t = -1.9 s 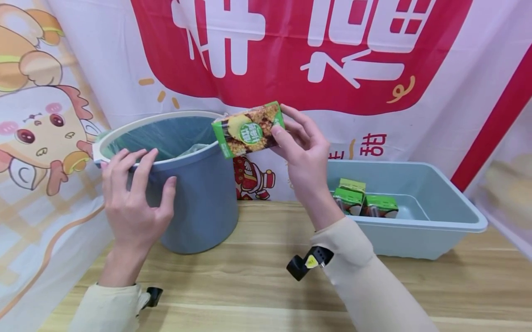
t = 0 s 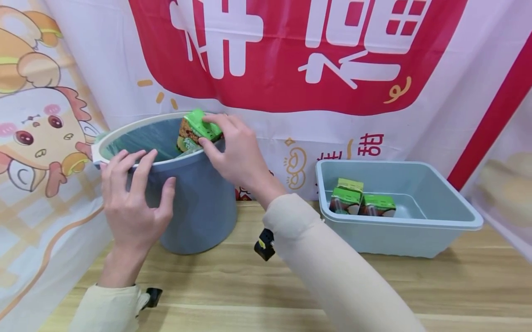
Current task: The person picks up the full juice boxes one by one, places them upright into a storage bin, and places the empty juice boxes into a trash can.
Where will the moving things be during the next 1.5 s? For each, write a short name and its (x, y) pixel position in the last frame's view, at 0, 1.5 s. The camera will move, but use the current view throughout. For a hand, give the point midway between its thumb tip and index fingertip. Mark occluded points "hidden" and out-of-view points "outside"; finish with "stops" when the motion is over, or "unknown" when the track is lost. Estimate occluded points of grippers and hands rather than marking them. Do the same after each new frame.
right hand: (199, 130) (206, 151)

